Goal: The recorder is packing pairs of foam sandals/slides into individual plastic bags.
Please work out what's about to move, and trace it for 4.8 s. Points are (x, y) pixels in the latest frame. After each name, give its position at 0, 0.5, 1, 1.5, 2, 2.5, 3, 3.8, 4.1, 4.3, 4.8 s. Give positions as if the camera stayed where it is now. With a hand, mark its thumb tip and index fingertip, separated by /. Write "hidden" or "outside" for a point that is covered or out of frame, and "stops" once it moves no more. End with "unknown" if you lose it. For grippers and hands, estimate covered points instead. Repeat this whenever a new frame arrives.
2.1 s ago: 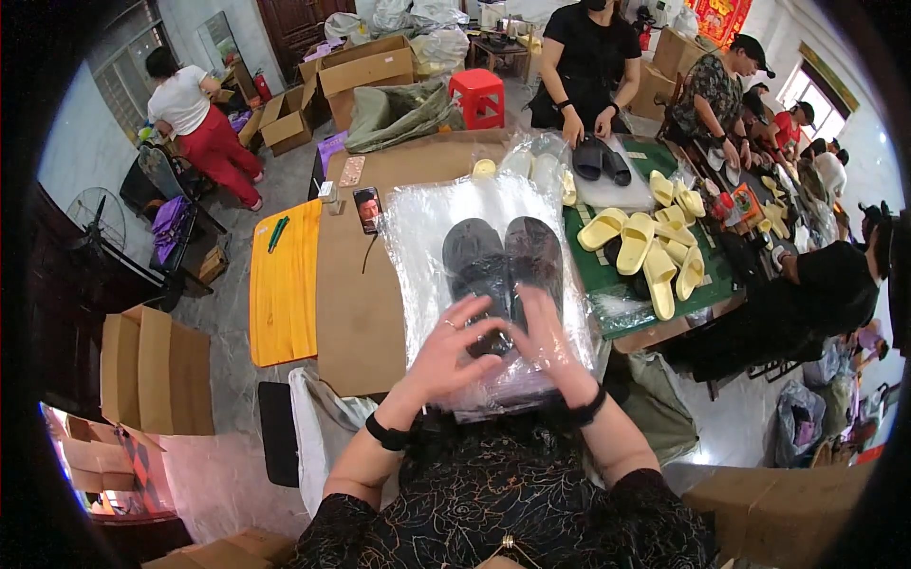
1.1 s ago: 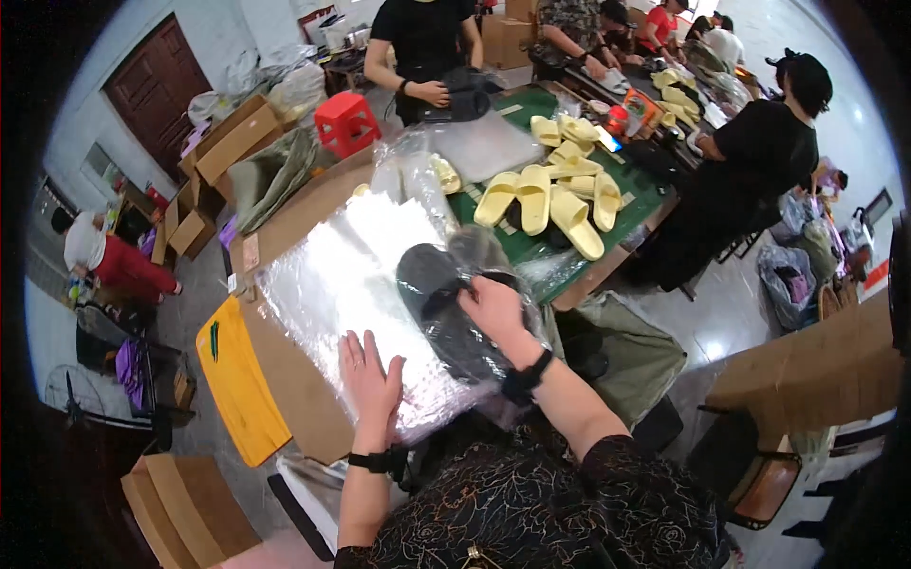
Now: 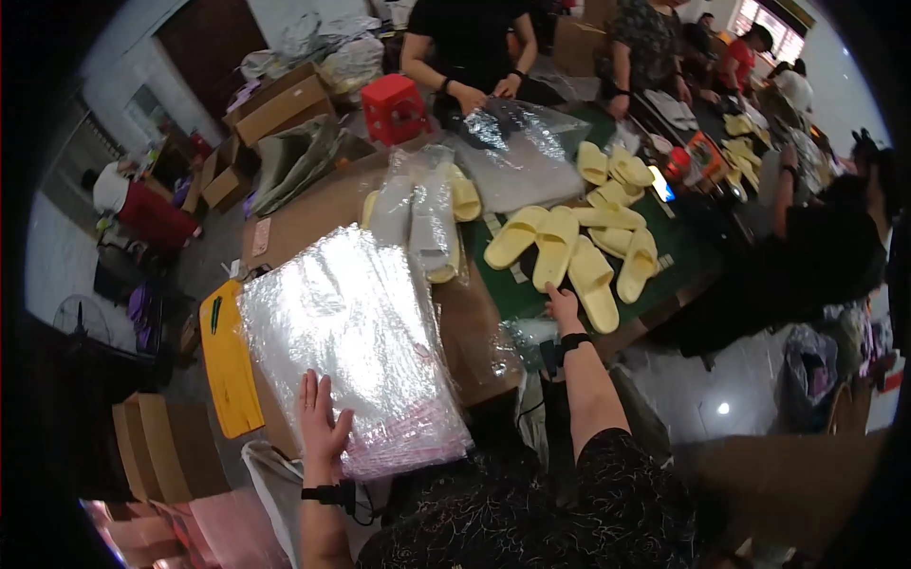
pair of yellow slides: (538, 242) (529, 239) (463, 258) (322, 359) (353, 376) (356, 373) (419, 359) (395, 458) (419, 447) (443, 442) (390, 463)
left hand: (346, 412)/(324, 380) (351, 414)/(327, 383) (363, 401)/(336, 370) (348, 392)/(335, 362) (369, 393)/(331, 361) (377, 404)/(329, 362) (377, 413)/(342, 364) (338, 380)/(352, 375) (343, 395)/(353, 382) (375, 430)/(357, 384) (345, 390)/(365, 381)
right hand: (547, 282)/(552, 292) (557, 272)/(554, 275) (637, 339)/(606, 317) (433, 380)/(411, 379) (415, 406)/(423, 417) (356, 375)/(390, 358) (430, 345)/(450, 351) (426, 468)/(434, 454) (440, 446)/(454, 442) (461, 438)/(477, 437) (416, 477)/(422, 464)

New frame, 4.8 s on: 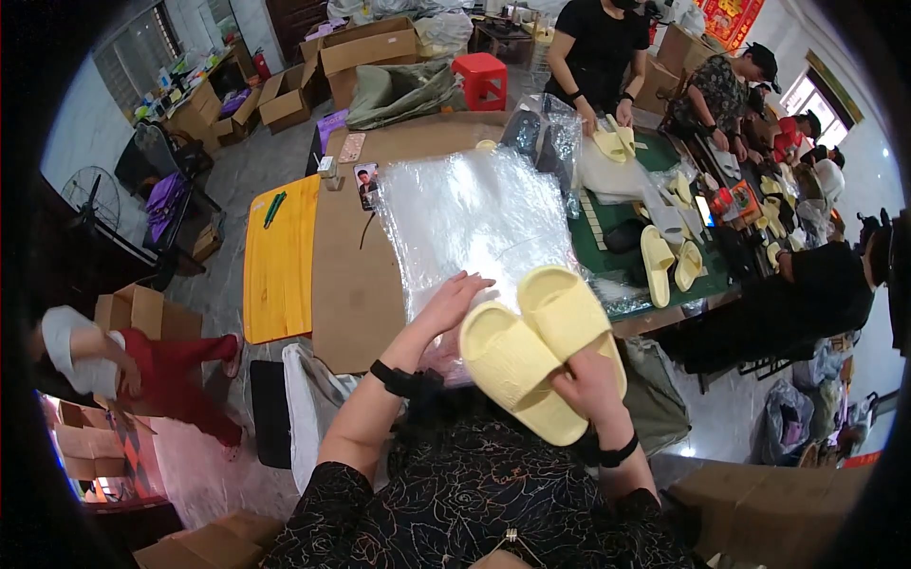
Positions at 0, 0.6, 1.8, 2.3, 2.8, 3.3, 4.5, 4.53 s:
pair of yellow slides: (542, 349) (549, 340) (497, 252) (506, 259) (615, 383) (609, 396) stops
pair of yellow slides: (672, 265) (672, 265) (672, 265) (672, 265) (672, 265) (683, 260) (708, 214) (705, 212)
clear plastic bag: (477, 260) (483, 261) (497, 262) (510, 263) (615, 384) hidden hidden hidden
left hand: (481, 284)/(492, 284) (507, 310)/(518, 287) (480, 288)/(454, 253) (461, 301)/(435, 266) (451, 296)/(437, 264) (442, 303)/(432, 271) (469, 298)/(453, 273) (470, 298)/(452, 273)
right hand: (552, 372)/(562, 358) (533, 346)/(545, 338) (496, 263)/(520, 258) (514, 257)/(523, 264) (635, 385)/(634, 390) (656, 302)/(661, 304) (725, 258)/(721, 240) (722, 257)/(716, 238)

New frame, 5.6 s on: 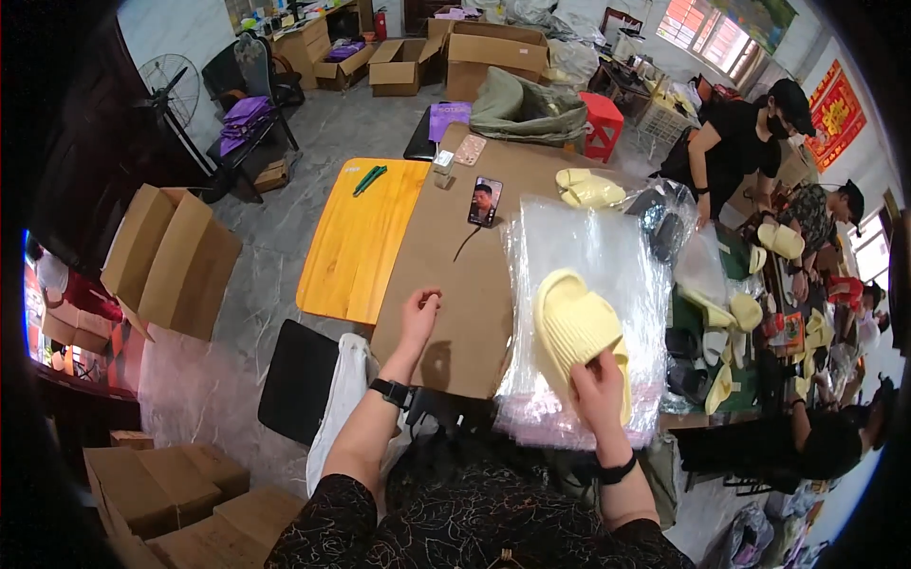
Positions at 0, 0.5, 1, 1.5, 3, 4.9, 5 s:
pair of yellow slides: (582, 337) (609, 305) (615, 302) (614, 305) (603, 312) (632, 366) (632, 363)
smartphone with lit screen: (484, 202) (484, 202) (486, 199) (497, 168) (419, 251) stops
left hand: (436, 294)/(439, 287) (495, 245)/(455, 224) (495, 222)/(464, 202) (513, 187)/(478, 164) (548, 337)/(548, 300) (551, 364)/(552, 326) (552, 364)/(552, 326)
right hand: (578, 363)/(583, 355) (629, 372)/(629, 350) (635, 345)/(634, 330) (635, 365)/(634, 347) (619, 356)/(622, 343) (600, 353)/(611, 345) (600, 352)/(610, 345)

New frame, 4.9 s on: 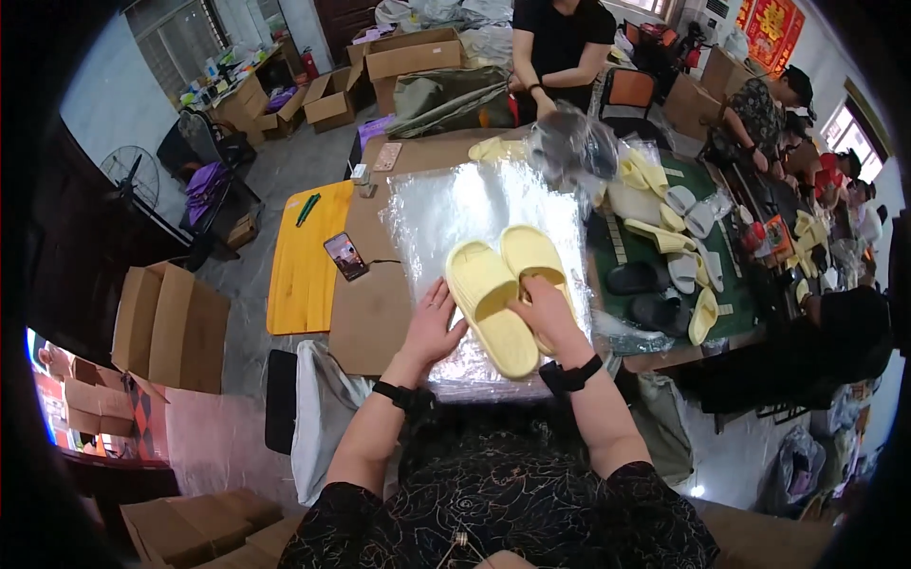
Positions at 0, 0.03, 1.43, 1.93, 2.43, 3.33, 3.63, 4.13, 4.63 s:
pair of yellow slides: (510, 294) (510, 292) (559, 368) (567, 365) (533, 305) (521, 271) (518, 267) (634, 418) hidden
clear plastic bag: hidden hidden (488, 271) (494, 275) (521, 289) (521, 281) (515, 275) (629, 424) hidden
left hand: (467, 320)/(459, 285) (468, 321)/(459, 285) (494, 290)/(503, 286) (506, 307)/(517, 294) (528, 359)/(555, 340) (482, 304)/(469, 267) (466, 302)/(457, 265) (455, 305)/(451, 271) (450, 310)/(447, 273)
right hand: (510, 298)/(523, 287) (510, 297)/(523, 288) (567, 398)/(578, 389) (563, 377)/(575, 376) (532, 324)/(544, 319) (512, 270)/(533, 273) (514, 259)/(521, 262) (631, 413)/(628, 419) (642, 358)/(640, 357)

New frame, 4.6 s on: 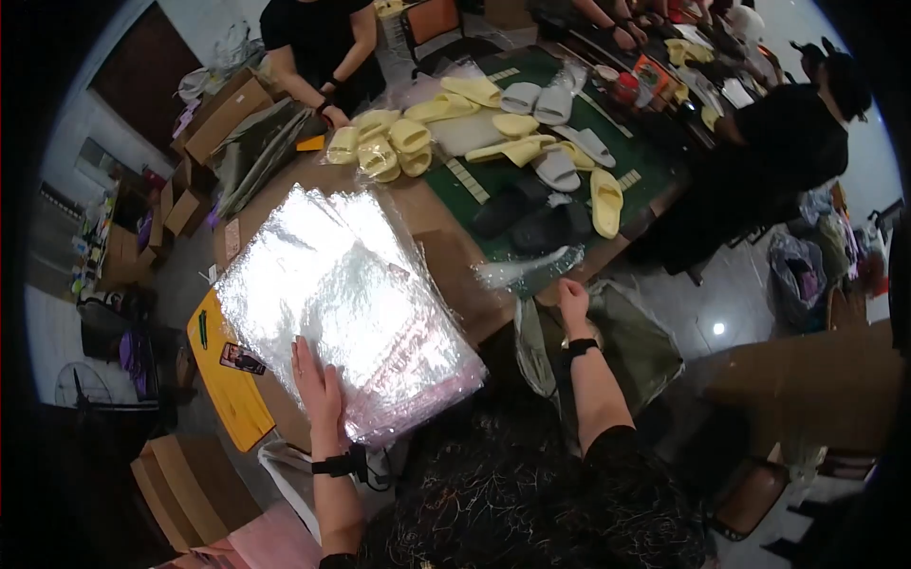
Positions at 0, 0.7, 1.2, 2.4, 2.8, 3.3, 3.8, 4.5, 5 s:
pair of black slides: (532, 218) (537, 218) (477, 190) (374, 319) (371, 316) (441, 288) (509, 330) (429, 391) (432, 380)
clear plastic bag: hidden hidden hidden hidden hidden hidden (353, 323) (332, 322) (329, 324)
left hand: (328, 368)/(304, 339) (337, 369)/(310, 343) (351, 354)/(317, 333) (345, 351)/(319, 327) (348, 351)/(319, 330) (372, 367)/(339, 328) (376, 370)/(376, 346) (356, 353)/(361, 333) (354, 356)/(355, 329)
right hand: (563, 283)/(561, 282) (558, 222)/(572, 211) (550, 195)/(566, 144) (401, 319)/(409, 282) (349, 335)/(374, 311) (447, 281)/(471, 283) (529, 328)/(535, 309) (458, 398)/(467, 383) (440, 388)/(457, 378)

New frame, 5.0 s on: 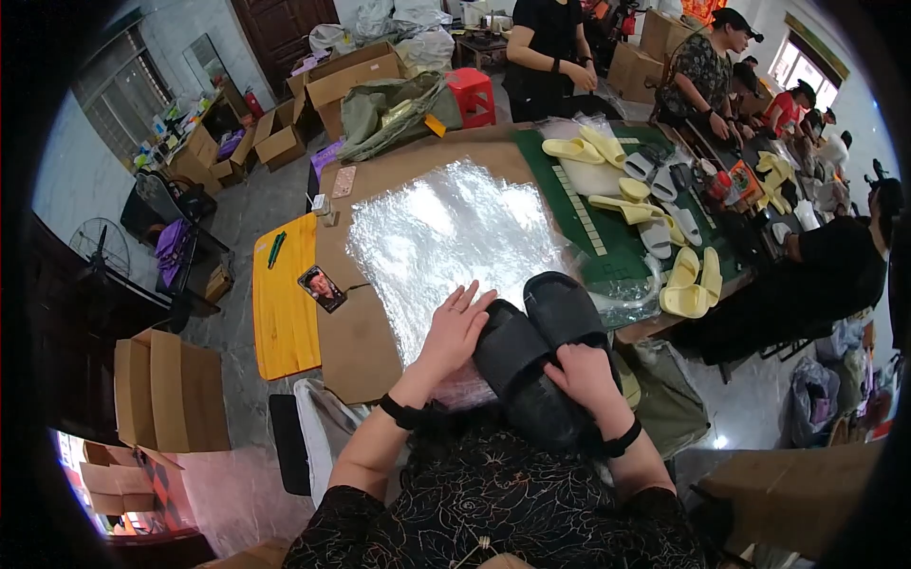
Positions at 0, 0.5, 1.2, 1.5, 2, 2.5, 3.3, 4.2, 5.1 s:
pair of black slides: (544, 356) (496, 279) (480, 283) (482, 278) (573, 345) (632, 395) hidden hidden hidden
clear plastic bag: (467, 277) (483, 280) (479, 289) (479, 285) (569, 356) (627, 401) hidden hidden hidden
stack of clear plastic bags: (458, 280) (458, 280) (458, 280) (458, 280) (458, 280) (458, 280) (460, 287) (485, 286) (481, 281)
left hand: (480, 313)/(487, 291) (508, 356)/(531, 331) (448, 296)/(425, 266) (449, 302)/(424, 271) (449, 309)/(421, 280) (439, 312)/(413, 283) (397, 300)/(371, 289) (424, 312)/(390, 279) (485, 321)/(471, 285)
right hand: (545, 366)/(563, 361) (503, 290)/(515, 286) (500, 272)/(516, 275) (475, 275)/(498, 273) (581, 330)/(590, 341) (652, 386)/(650, 401) (505, 250)/(526, 244) (558, 277)/(572, 265) (710, 303)/(703, 299)

